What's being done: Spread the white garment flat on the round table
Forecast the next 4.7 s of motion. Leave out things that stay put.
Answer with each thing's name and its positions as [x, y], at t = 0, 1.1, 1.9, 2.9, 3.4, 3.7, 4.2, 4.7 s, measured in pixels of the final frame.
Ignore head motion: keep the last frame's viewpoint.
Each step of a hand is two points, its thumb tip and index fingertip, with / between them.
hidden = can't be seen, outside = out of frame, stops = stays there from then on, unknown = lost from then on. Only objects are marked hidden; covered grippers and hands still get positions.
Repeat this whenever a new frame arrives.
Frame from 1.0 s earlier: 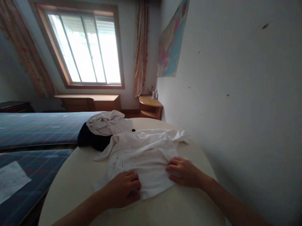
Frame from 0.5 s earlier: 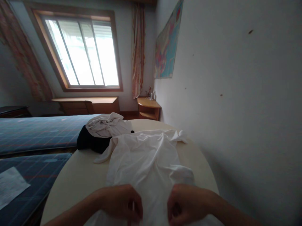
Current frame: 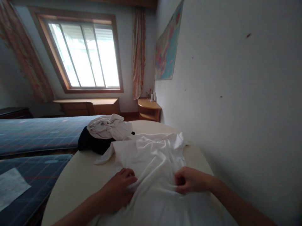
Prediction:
white T-shirt: [153, 176] [148, 176] [147, 176] [149, 173] [150, 175] [150, 176] [153, 171] [152, 177]
left hand: [131, 195]/[136, 187] [123, 149]/[124, 145] [112, 149]/[112, 151] [118, 154]/[120, 146] [117, 153]/[119, 146] [117, 151]/[119, 147] [135, 174]/[138, 160] [123, 184]/[127, 179]
right hand: [178, 190]/[181, 191] [156, 154]/[158, 152] [156, 153]/[157, 149] [126, 198]/[121, 189] outside/[124, 225] outside [142, 223]/[132, 200] unknown

